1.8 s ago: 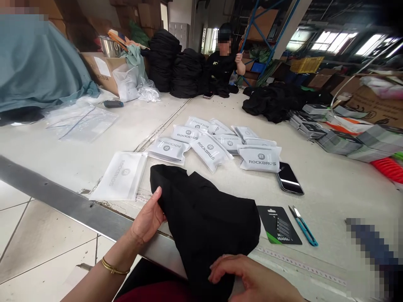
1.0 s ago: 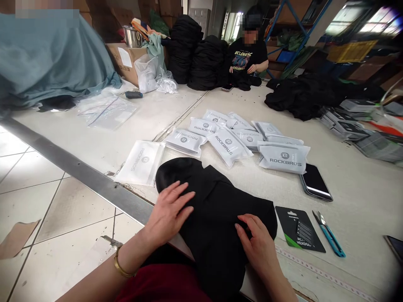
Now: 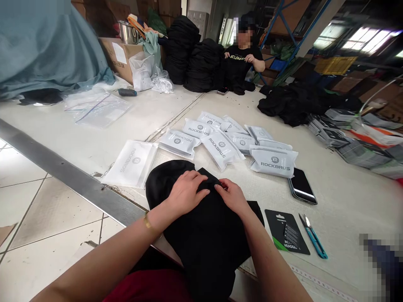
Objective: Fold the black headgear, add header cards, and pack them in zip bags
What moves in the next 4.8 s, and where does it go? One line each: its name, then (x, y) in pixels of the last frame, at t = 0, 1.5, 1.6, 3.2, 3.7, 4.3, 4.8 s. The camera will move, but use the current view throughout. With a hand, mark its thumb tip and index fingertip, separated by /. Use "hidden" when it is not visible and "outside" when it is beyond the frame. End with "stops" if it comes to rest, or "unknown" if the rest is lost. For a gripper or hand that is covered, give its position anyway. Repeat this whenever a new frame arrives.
teal-handled thread snips: (313, 236) (313, 236) (313, 236) (314, 236) (230, 198) (212, 189) (310, 222)
left hand: (207, 193)/(206, 184) (209, 176)/(201, 186) (209, 177)/(202, 186) (210, 178)/(203, 186) stops
right hand: (216, 186)/(216, 184) (221, 184)/(217, 183) (214, 185)/(211, 183) (315, 240)/(315, 235) (232, 203)/(231, 195) (213, 196)/(213, 192) (306, 222)/(307, 219)

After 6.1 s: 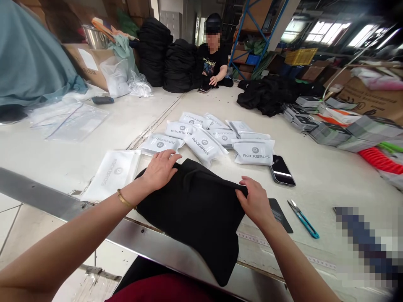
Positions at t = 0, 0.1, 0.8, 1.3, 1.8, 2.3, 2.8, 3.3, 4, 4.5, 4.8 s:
black fabric headgear: (192, 210) (194, 211) (194, 214) (199, 209) (196, 226) (191, 224) (194, 225) (196, 225) (206, 203) (219, 190) (217, 191)
left hand: (178, 171)/(182, 164) (180, 181)/(184, 173) (140, 240)/(153, 223) (133, 218)/(134, 222) (171, 209)/(175, 203) (187, 212)/(187, 188) (184, 215)/(190, 193) (185, 213)/(187, 193) (193, 198)/(199, 183) (212, 186)/(214, 174) (226, 211)/(226, 191)
right hand: (238, 190)/(237, 185) (236, 194)/(236, 185) (237, 271)/(224, 260) (268, 241)/(267, 230) (218, 210)/(216, 205) (196, 196)/(193, 194) (201, 203)/(199, 194) (212, 210)/(207, 202) (257, 223)/(258, 210) (271, 214)/(269, 204) (231, 151)/(232, 147)

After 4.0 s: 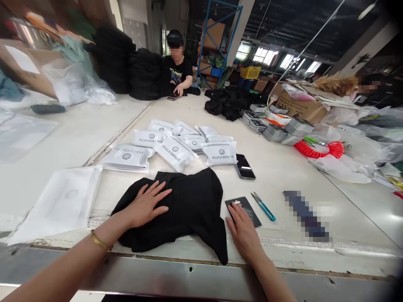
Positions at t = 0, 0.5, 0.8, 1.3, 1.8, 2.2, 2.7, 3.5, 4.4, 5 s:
black fabric headgear: (179, 210) (191, 193) (190, 195) (192, 191) (186, 172) (183, 178) stops
frosted ROCKBROS zip bag: (175, 153) (175, 153) (175, 153) (191, 133) (228, 207) (175, 207) (164, 213) (164, 246) (164, 247) (151, 250)
left hand: (166, 207)/(171, 190) (184, 191)/(186, 178) (198, 213)/(198, 193) (198, 204)/(197, 188) (178, 173)/(182, 172) (161, 218)/(156, 200) (145, 257)/(143, 273) (146, 249)/(142, 232) (155, 263)/(152, 229) (137, 228)/(140, 223)
right hand: (228, 218)/(228, 206) (237, 207)/(235, 198) (200, 154)/(201, 150) (207, 132)/(207, 135) (204, 213)/(207, 218) (177, 234)/(179, 247) (153, 254)/(155, 269) (189, 231)/(190, 235) (171, 251)/(170, 232) (161, 238)/(168, 217)

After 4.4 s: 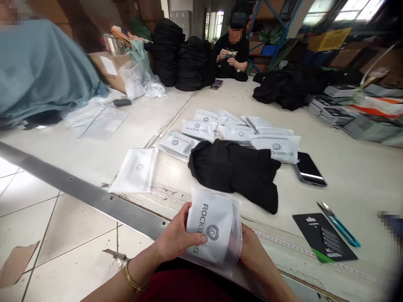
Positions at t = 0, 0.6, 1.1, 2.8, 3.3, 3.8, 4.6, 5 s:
frosted ROCKBROS zip bag: (213, 228) (202, 227) (136, 167) stops
black headgear with white logo: hidden hidden (241, 255) (239, 226) (239, 226) (241, 226) (211, 220) (215, 217)
black and green header card: hidden hidden (235, 224) (302, 228) (314, 238) stops
left hand: (207, 239)/(202, 209) (190, 205)/(190, 202) (140, 159)/(126, 146) unknown
right hand: (220, 234)/(217, 217) (212, 220)/(215, 203) (241, 222)/(243, 205) (308, 231)/(309, 218) (263, 225)/(259, 218) (256, 224)/(253, 219) (240, 228)/(240, 218) (219, 226)/(210, 213)

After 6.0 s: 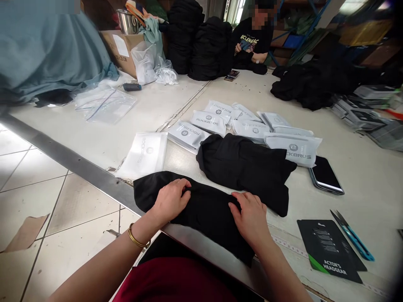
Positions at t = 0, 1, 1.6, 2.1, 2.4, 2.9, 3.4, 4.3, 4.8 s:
black headgear with white logo: (200, 210) (195, 219) (192, 216) (192, 221) (192, 221) (194, 222) (203, 219) (209, 215) (206, 200)
left hand: (189, 192)/(191, 190) (188, 197)/(188, 189) (185, 188)/(190, 195) (186, 193)/(190, 199) (186, 192)/(190, 199) (189, 193)/(193, 199) (187, 213)/(194, 201) (193, 189)/(197, 180) (200, 224)/(207, 202)
right hand: (233, 203)/(231, 196) (198, 191)/(194, 190) (198, 186)/(198, 196) (194, 189)/(197, 199) (198, 186)/(197, 194) (206, 185)/(205, 195) (217, 196)/(214, 191) (224, 195)/(222, 191) unknown

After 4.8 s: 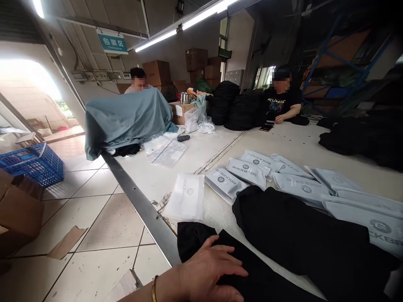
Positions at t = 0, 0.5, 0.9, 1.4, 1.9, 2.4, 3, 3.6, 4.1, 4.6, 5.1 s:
black headgear with white logo: (252, 273) outside (258, 297) (251, 290) outside outside outside (250, 301) outside outside outside
left hand: outside/(251, 275) (231, 275)/(227, 269) (241, 245)/(240, 239) (241, 251)/(238, 244) outside/(272, 283) unknown

